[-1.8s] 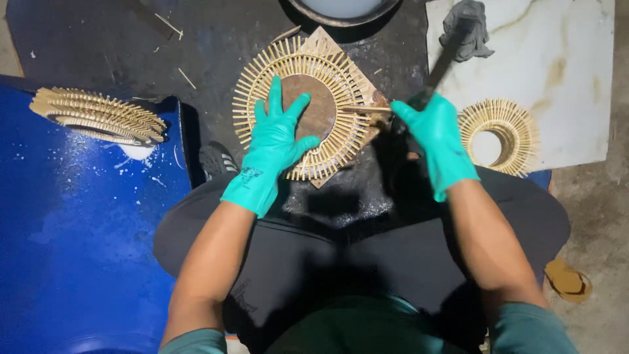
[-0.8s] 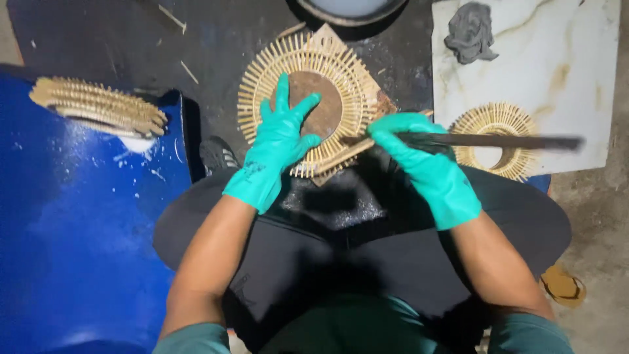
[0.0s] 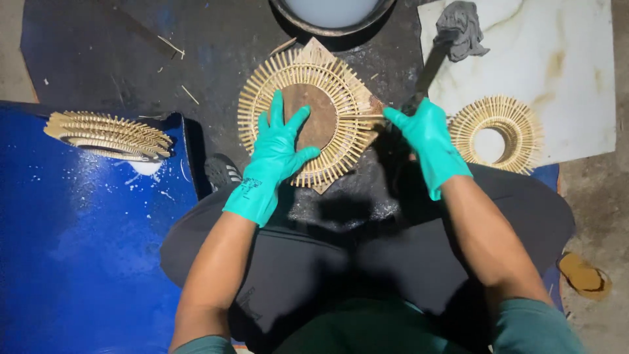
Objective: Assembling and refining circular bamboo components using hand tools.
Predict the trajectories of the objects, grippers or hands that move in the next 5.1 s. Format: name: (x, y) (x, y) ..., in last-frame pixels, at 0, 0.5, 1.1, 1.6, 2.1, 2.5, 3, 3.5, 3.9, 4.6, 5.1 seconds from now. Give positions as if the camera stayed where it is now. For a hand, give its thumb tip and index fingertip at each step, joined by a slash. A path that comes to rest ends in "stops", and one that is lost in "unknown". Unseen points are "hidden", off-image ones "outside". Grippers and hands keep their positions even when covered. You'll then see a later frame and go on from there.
long dark machete knife: (424, 84) (442, 68) (424, 76) (422, 72) (419, 70) (425, 175) (382, 222) (382, 212) (403, 188) (408, 91) (477, 149)
flat bamboo stick: (375, 116) (383, 106) (381, 113) (378, 111) (377, 108) (396, 158) (363, 206) (364, 203) (369, 191) (383, 120) (371, 155)
left hand: (316, 157)/(306, 109) (306, 158)/(314, 119) (315, 155)/(306, 105) (312, 157)/(312, 107) (310, 157)/(309, 105) (323, 146)/(302, 96) (324, 151)/(302, 99) (320, 154)/(310, 106) (318, 154)/(313, 108) (320, 156)/(305, 103) (317, 155)/(305, 105)
right hand: (388, 111)/(408, 108) (399, 102)/(411, 104) (391, 108)/(406, 93) (390, 106)/(405, 95) (386, 104)/(406, 94) (414, 147)/(392, 165) (370, 201)/(358, 216) (370, 193)/(359, 208) (389, 181)/(380, 189) (391, 114)/(398, 111) (384, 144)/(379, 137)

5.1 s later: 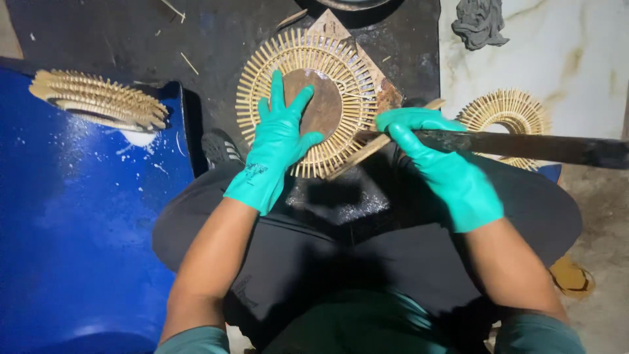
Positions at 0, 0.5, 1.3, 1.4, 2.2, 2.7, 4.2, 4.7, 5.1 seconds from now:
spoked bamboo ring on a wooden disc: (306, 103) (308, 102) (309, 104) (308, 103) (306, 103) (312, 100) (322, 104) stops
long dark machete knife: (491, 144) (457, 153) (430, 75) (440, 75) (469, 134) (490, 126) (487, 84) (432, 89) (396, 76)
flat bamboo stick: (378, 144) (366, 144) (384, 109) (383, 111) (369, 130) (374, 125) (436, 71) hidden hidden
left hand: (320, 141)/(311, 88) (317, 143)/(313, 89) (318, 144)/(315, 91) (317, 144)/(316, 92) (314, 138)/(318, 90) (312, 138)/(319, 100) (299, 126)/(296, 93) (262, 106)/(261, 107) (265, 105)/(263, 112)
right hand: (393, 133)/(388, 125) (376, 133)/(374, 129) (392, 106)/(405, 104) (398, 104)/(420, 111) (394, 131)/(391, 133) (395, 113)/(395, 110) (454, 77)/(447, 82) (397, 131)/(400, 103) (369, 92)/(372, 97)

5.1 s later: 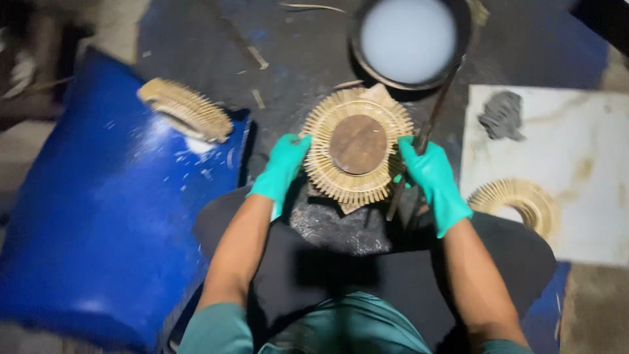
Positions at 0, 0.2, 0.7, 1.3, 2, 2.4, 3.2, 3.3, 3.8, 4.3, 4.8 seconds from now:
spoked bamboo ring on a wooden disc: (358, 146) (360, 150) (416, 151) (359, 152) (344, 139) (344, 136) (341, 129) (340, 130) (342, 127) (344, 128) (343, 123)
long dark machete knife: (426, 136) (398, 141) (413, 191) (436, 202) (422, 226) (416, 217) (412, 200) (412, 201) (416, 206) (416, 201) (412, 213)
left hand: (308, 139)/(303, 145) (311, 142)/(311, 153) (411, 176)/(416, 146) (363, 156)/(354, 141) (356, 165)/(360, 116) (353, 164)/(364, 114) (358, 155)/(361, 112) (356, 156)/(360, 108) (351, 158)/(368, 108) (362, 154)/(370, 109) (363, 149)/(366, 103)
right hand: (402, 142)/(402, 149) (381, 146)/(390, 142) (429, 147)/(414, 147) (456, 162)/(436, 163) (430, 208)/(426, 193) (415, 197)/(410, 189) (415, 181)/(416, 169) (410, 182)/(407, 174) (414, 181)/(416, 167) (415, 182)/(415, 171) (410, 195)/(414, 184)

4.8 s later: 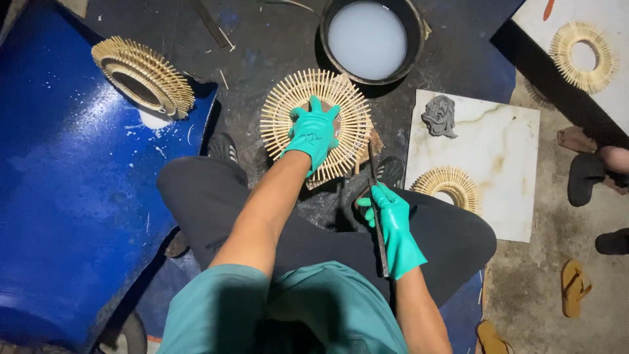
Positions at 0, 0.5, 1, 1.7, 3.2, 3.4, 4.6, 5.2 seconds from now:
right hand: (375, 189)/(377, 181) (377, 185)/(378, 177) (373, 182)/(371, 175) (374, 179)/(371, 174) (374, 181)/(370, 178) (377, 178)/(376, 172) (379, 178)/(378, 171) (383, 177)/(384, 168)

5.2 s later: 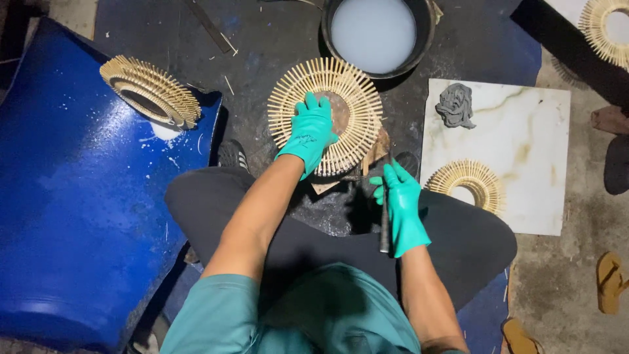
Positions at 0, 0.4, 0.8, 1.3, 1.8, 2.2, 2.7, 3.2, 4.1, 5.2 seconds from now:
long dark machete knife: (386, 193) (388, 201) (388, 196) (388, 195) (382, 211) (382, 204) (385, 199) (388, 192) (391, 197) (396, 196)
left hand: (334, 141)/(323, 97) (332, 141)/(330, 99) (335, 140)/(333, 101) (333, 141)/(332, 100) (330, 137)/(324, 98) (340, 140)/(312, 106) (345, 141)/(310, 109) (342, 145)/(315, 107) (343, 146)/(315, 107) (350, 149)/(317, 108)

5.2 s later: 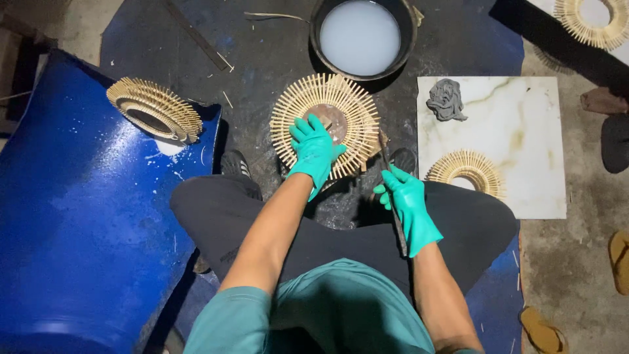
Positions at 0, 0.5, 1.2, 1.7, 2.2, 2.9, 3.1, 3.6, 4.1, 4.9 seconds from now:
long dark machete knife: (392, 193) (378, 209) (387, 202) (389, 192) (389, 193) (386, 188) (387, 188) (385, 201) (384, 194) (378, 192)
left hand: (343, 151)/(307, 115) (347, 142)/(306, 113) (338, 150)/(311, 109) (332, 155)/(314, 110) (336, 150)/(312, 105) (322, 158)/(315, 106) (317, 159)/(316, 107) (313, 146)/(323, 110) (321, 155)/(322, 111) (322, 137)/(309, 111)
right hand: (384, 174)/(385, 166) (378, 177)/(384, 168) (383, 173)/(384, 165) (382, 172)/(381, 164) (384, 168)/(388, 160) (379, 171)/(379, 163) (380, 171)/(382, 162) (379, 170)/(381, 160) (377, 165)/(377, 156) (376, 169)/(375, 164)

